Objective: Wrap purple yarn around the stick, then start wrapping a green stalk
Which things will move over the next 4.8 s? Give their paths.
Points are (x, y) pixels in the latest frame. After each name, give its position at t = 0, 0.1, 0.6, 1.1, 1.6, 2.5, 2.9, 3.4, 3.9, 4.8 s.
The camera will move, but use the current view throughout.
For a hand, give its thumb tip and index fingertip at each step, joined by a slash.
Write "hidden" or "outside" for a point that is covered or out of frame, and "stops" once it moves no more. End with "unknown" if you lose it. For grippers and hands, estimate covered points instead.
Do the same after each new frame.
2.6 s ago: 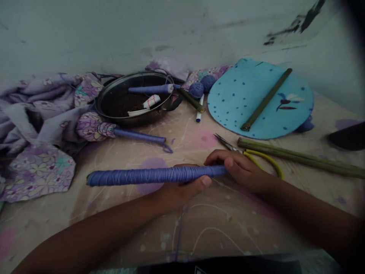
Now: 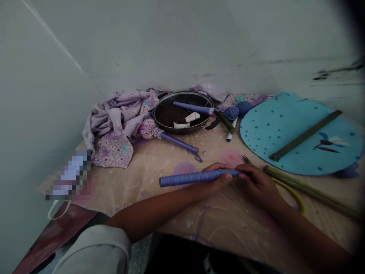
stick wrapped in purple yarn: (201, 177) (201, 177) (204, 175) (204, 174) (204, 174) (205, 177) (208, 164) (198, 154) (197, 159) (199, 157)
left hand: (231, 175)/(232, 170) (231, 175)/(232, 170) (232, 175)/(234, 173) (230, 173)/(233, 173) (232, 175)/(233, 173) (236, 183)/(229, 175) (229, 174)/(228, 175) (221, 167)/(225, 169) (220, 165)/(219, 166) (219, 162)/(214, 168)
right hand: (239, 175)/(236, 170) (240, 175)/(236, 170) (240, 175)/(237, 170) (239, 176)/(237, 171) (240, 177)/(238, 171) (238, 178)/(233, 180) (240, 179)/(234, 177) (227, 172)/(224, 175) (225, 166)/(225, 163) (227, 163)/(228, 162)

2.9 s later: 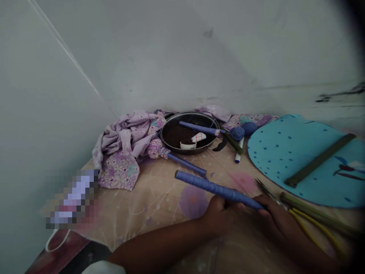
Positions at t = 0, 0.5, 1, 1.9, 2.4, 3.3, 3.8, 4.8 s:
stick wrapped in purple yarn: (219, 190) (208, 178) (207, 183) (208, 181) (207, 182) (203, 179) (205, 182) (208, 181)
left hand: (244, 205)/(242, 205) (234, 195)/(238, 197) (232, 192)/(231, 193) (231, 189)/(226, 194) (228, 188)/(223, 193) (230, 192)/(226, 189) (231, 191)/(226, 193) (231, 190)/(225, 199)
right hand: (257, 210)/(249, 207) (242, 202)/(238, 204) (238, 193)/(237, 189) (240, 190)/(240, 188) (244, 188)/(238, 192) (241, 190)/(234, 190) (246, 191)/(240, 198) (242, 195)/(239, 191)

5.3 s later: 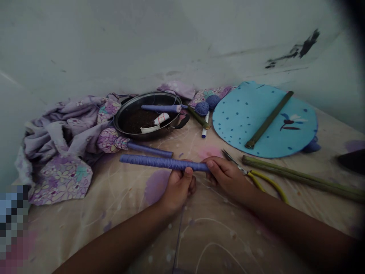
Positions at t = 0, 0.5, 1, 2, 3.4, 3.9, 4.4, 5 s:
stick wrapped in purple yarn: (166, 163) (166, 164) (164, 162) (165, 165) (164, 163) (160, 167) (159, 168) (163, 165)
right hand: (207, 164)/(202, 169) (208, 166)/(202, 167) (204, 172)/(205, 172) (204, 171)/(204, 165) (207, 166)/(203, 164) (206, 172)/(206, 171) (205, 168)/(202, 167) (208, 164)/(204, 168)

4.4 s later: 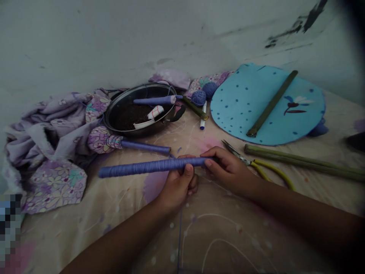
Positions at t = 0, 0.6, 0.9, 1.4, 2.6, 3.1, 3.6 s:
stick wrapped in purple yarn: (156, 166) (160, 162) (158, 164) (160, 161) (163, 163) (162, 171) (165, 164)
left hand: (191, 164)/(194, 162) (189, 163)/(195, 158) (190, 164)/(195, 161) (188, 161)/(189, 159) (188, 159)/(186, 166) (195, 166)/(192, 164) (191, 161)/(188, 160)
right hand: (205, 162)/(202, 161) (209, 157)/(204, 161) (207, 160)/(205, 152) (205, 165)/(205, 154) (210, 157)/(207, 151) (212, 154)/(212, 144) (211, 160)/(212, 148)

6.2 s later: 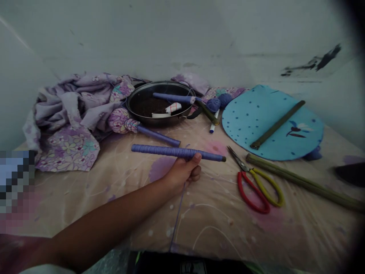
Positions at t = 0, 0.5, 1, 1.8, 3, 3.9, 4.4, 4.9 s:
stick wrapped in purple yarn: (178, 152) (179, 152) (179, 153) (180, 151) (181, 148) (173, 152) (165, 160) (162, 163)
left hand: (204, 154)/(193, 163) (204, 154)/(194, 164) (205, 155)/(194, 162) (205, 157)/(199, 168) (203, 156)/(197, 165) (202, 156)/(204, 156) (203, 161)/(208, 155) (209, 168)/(215, 164)

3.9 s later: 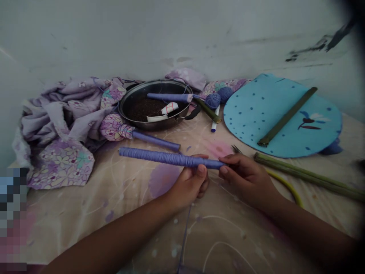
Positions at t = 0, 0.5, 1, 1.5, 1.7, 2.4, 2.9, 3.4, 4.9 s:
stick wrapped in purple yarn: (172, 158) (164, 169) (160, 173) (175, 165) (173, 162) (177, 157) (177, 157) (176, 156) (182, 153)
left hand: (205, 163)/(207, 160) (207, 169)/(212, 160) (214, 177)/(220, 170) (209, 168)/(210, 165) (208, 165)/(211, 164) (206, 161)/(211, 167) (206, 163)/(208, 171) (206, 163)/(205, 164) (207, 161)/(199, 175)
right hand: (221, 169)/(220, 164) (225, 173)/(222, 162) (223, 161)/(223, 173) (223, 176)/(228, 177) (225, 172)/(224, 164) (222, 176)/(225, 179) (220, 172)/(220, 169) (220, 170)/(214, 169) (220, 176)/(218, 170)

